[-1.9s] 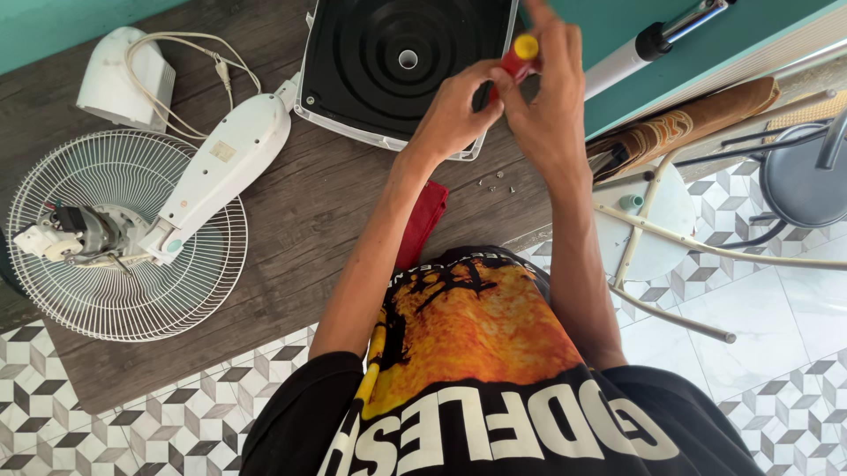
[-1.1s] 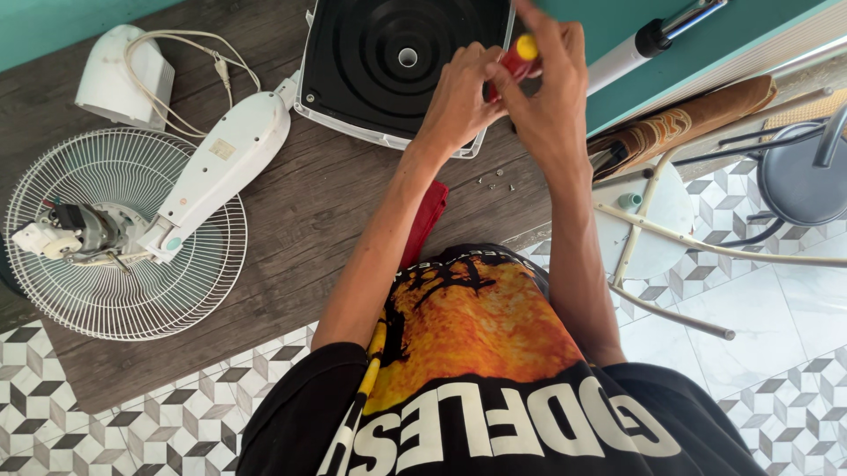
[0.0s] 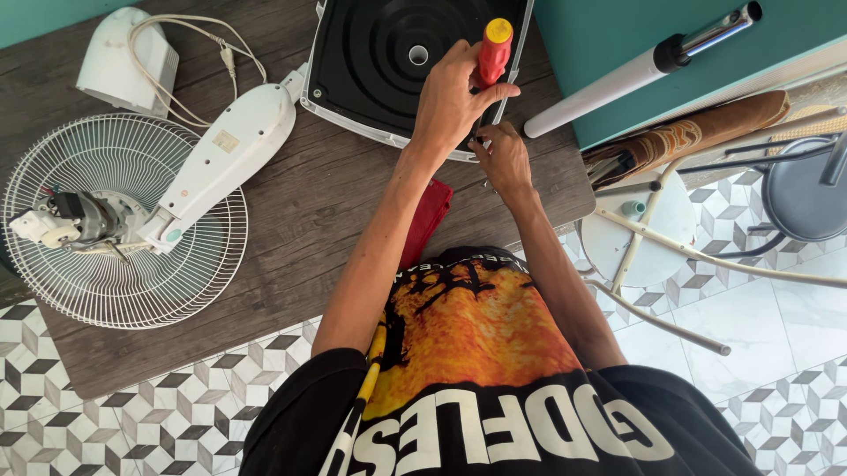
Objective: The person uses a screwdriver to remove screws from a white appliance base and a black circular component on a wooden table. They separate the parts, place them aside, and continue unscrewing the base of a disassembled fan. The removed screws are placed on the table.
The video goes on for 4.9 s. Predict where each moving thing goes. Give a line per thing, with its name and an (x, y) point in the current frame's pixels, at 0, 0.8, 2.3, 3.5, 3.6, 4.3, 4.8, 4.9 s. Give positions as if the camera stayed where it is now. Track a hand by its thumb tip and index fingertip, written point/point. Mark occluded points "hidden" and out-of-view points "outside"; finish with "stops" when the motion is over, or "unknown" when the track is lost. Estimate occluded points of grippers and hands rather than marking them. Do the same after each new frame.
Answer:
red screwdriver with yellow cap: (491, 71) (465, 72) (243, 112) (431, 137) (441, 139) (455, 134) stops
black ribbed base weight: (418, 56) (418, 56) (384, 75) (360, 87) stops
white square fan base shell: (416, 69) (416, 69) (386, 85) (358, 96) stops
small metal screw: (479, 140) (503, 173) hidden hidden hidden hidden hidden hidden
left hand: (521, 92)/(492, 67) (499, 90)/(476, 69) (274, 107)/(261, 100) (451, 163)/(442, 122) (457, 166)/(455, 127) (460, 162)/(462, 130) (453, 156)/(460, 126) (452, 153)/(457, 127)
right hand: (471, 146)/(479, 133) (509, 159)/(510, 158) (393, 143)/(388, 150) (422, 181)/(427, 165) stops

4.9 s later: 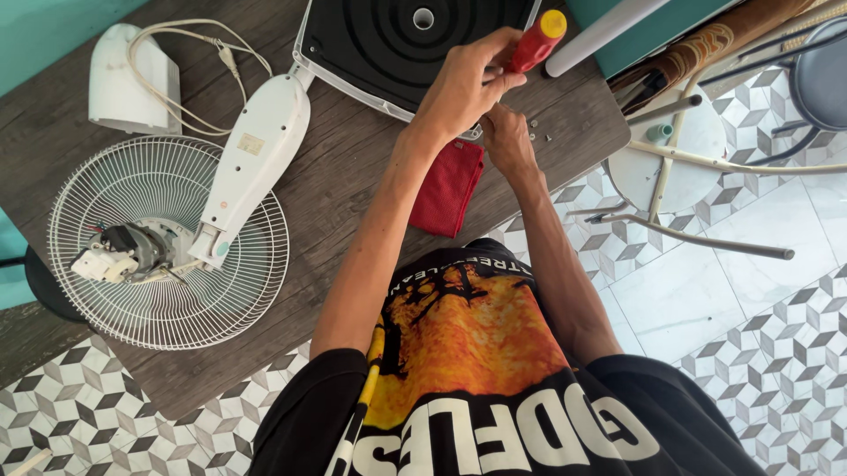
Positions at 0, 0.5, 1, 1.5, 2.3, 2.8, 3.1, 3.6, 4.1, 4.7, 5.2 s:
left hand: (526, 80)/(528, 48) (520, 74)/(520, 42) (528, 77)/(520, 41) (535, 80)/(530, 36) (523, 85)/(524, 39) (520, 76)/(523, 31) (515, 84)/(514, 49) (530, 80)/(524, 40) (522, 69)/(521, 32) (519, 77)/(514, 45) (519, 82)/(520, 43)
right hand: (481, 119)/(480, 109) (506, 43)/(546, 16) (509, 37)/outside (513, 44)/outside (506, 51)/outside (523, 42)/outside (507, 46)/outside (512, 44)/outside (520, 39)/outside (506, 49)/outside (510, 44)/outside

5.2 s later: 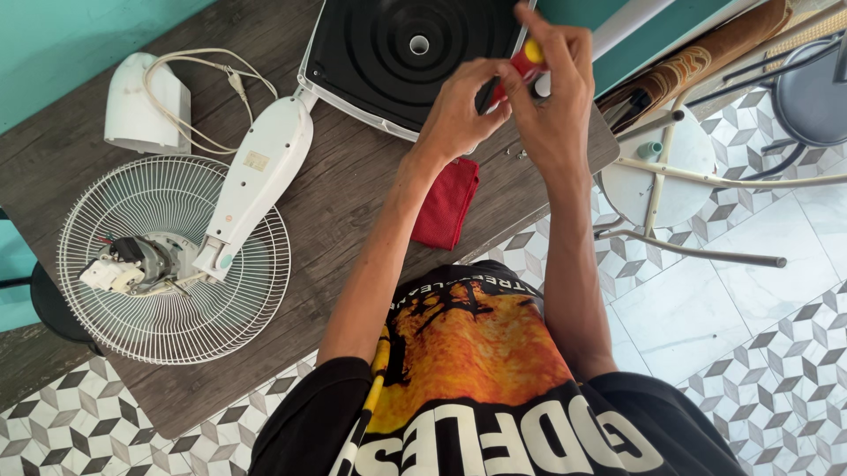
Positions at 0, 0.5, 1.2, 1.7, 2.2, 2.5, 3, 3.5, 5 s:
red screwdriver with yellow cap: (511, 75) (500, 81) (496, 73) (473, 74) (464, 85) (464, 87) (486, 66) (497, 97) (432, 222)
small metal screw: hidden hidden (476, 139) (474, 138) (478, 134) (474, 140) (537, 151) (537, 163) hidden
left hand: (513, 105)/(513, 69) (516, 103)/(498, 71) (515, 93)/(496, 68) (494, 91)/(471, 70) (482, 98)/(462, 76) (483, 103)/(464, 82) (509, 77)/(485, 56) (521, 100)/(499, 91) (403, 222)/(410, 236)
right hand: (503, 70)/(525, 6) (507, 123)/(500, 114) (467, 144)/(475, 132) (470, 139)/(474, 133) (477, 134)/(482, 130) (473, 143)/(483, 135) (538, 150)/(548, 149) (537, 167)/(547, 156) (498, 219)/(501, 211)

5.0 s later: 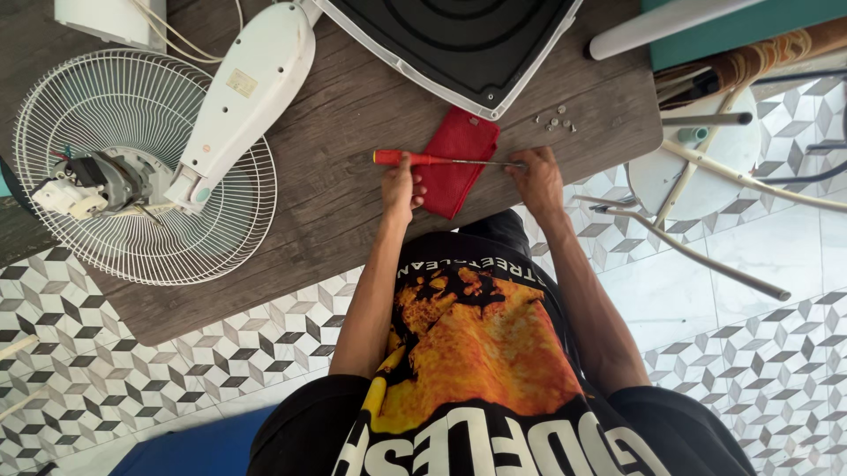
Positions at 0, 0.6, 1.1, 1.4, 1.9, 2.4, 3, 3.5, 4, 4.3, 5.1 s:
red screwdriver with yellow cap: (437, 160) (514, 35) (602, 8) (554, 17) (543, 37) (533, 42) (450, 84) (403, 136) (404, 139) (426, 132) (422, 139)
black ribbed base weight: (450, 26) (450, 26) outside outside outside outside outside outside outside outside outside
white square fan base shell: (450, 37) (450, 37) outside outside outside outside outside outside outside outside outside
left hand: (406, 154)/(411, 170) (524, 51)/(504, 31) (433, 62)/(438, 22) (431, 66)/(436, 24) (421, 52)/(418, 6) (423, 53)/(416, 17) (424, 52)/(414, 15) (413, 50)/(419, 11) (409, 41)/(435, 22) (409, 38)/(435, 21) (411, 22)/(430, 3)
right hand: (510, 168)/(514, 159) (498, 112)/(504, 110) (528, 36)/(526, 34) (489, 35)/(489, 33) (487, 43)/(484, 41) (477, 43)/(474, 41) (430, 60)/(427, 53) (414, 108)/(402, 96) (412, 114)/(401, 96) (426, 77)/(407, 82) (414, 113)/(422, 128)

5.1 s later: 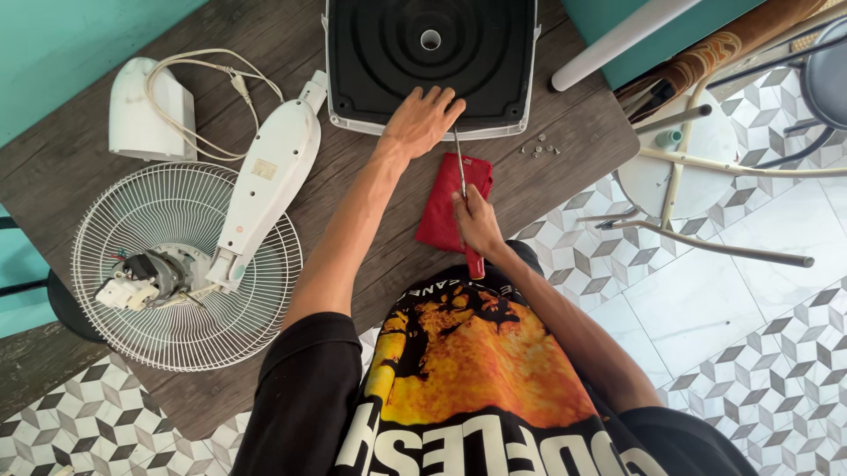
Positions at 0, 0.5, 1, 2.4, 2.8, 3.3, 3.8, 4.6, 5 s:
red screwdriver with yellow cap: (467, 214) (472, 208) (506, 216) (487, 118) stops
black ribbed base weight: (430, 40) (434, 44) (428, 46) outside outside outside outside outside outside
white square fan base shell: (430, 53) (434, 56) (428, 69) (437, 23) (441, 23) (441, 34) (444, 47) (461, 49) (461, 50)
left hand: (439, 118)/(454, 101) (444, 120)/(446, 110) (432, 85)/(440, 75) (442, 68)/(448, 54) (453, 59)/(452, 49) (430, 81)/(409, 96) (436, 92)/(422, 95) (450, 88)/(435, 88) (445, 80)/(442, 82)
right hand: (454, 192)/(463, 204) (462, 195)/(471, 203) (502, 215)/(507, 212) (467, 68)/(469, 40) (470, 66)/(476, 45) (470, 67)/(473, 46) (473, 32)/(488, 10) (494, 24)/outside (491, 31)/(491, 5)

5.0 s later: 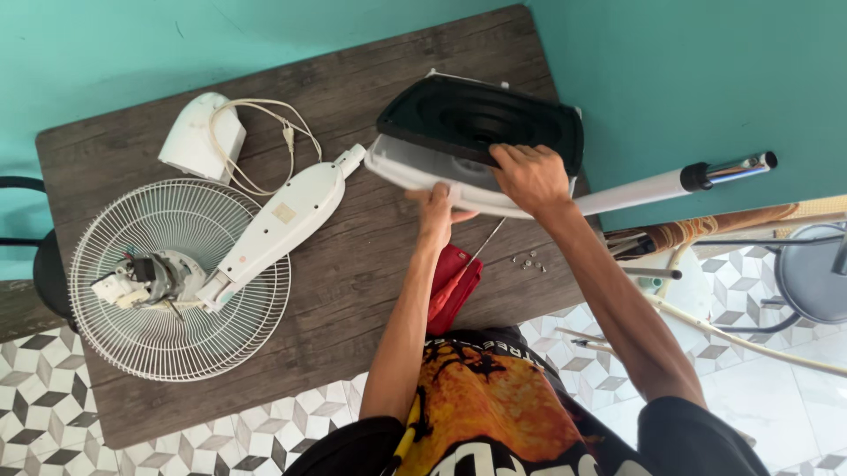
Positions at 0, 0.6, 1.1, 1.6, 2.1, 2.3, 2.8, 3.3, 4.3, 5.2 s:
black ribbed base weight: (482, 123) (487, 69) (532, 56) (552, 64) (546, 86) (565, 90) (571, 97) (580, 100) (604, 131) (604, 131)
white square fan base shell: (468, 161) (463, 161) (473, 167) (425, 185) (407, 185) (407, 185) (407, 185) (407, 185) (407, 185) (438, 161)
left hand: (447, 187)/(445, 186) (430, 204)/(406, 188) (432, 207)/(412, 191) (343, 211)/(339, 198) (489, 114)/(495, 85) (563, 100)/(563, 72) (569, 115)/(557, 74) (562, 117)/(560, 75) (437, 169)/(420, 142) (406, 207)/(384, 190)
right hand: (493, 168)/(497, 150) (526, 78)/(552, 64) (570, 29)/(595, 14) (593, 18)/(614, 26) (591, 38)/(619, 37) (613, 50)/(639, 45) (628, 61)/(654, 53) (625, 87)/(643, 52) (483, 194)/(484, 178) (421, 260)/(417, 238)

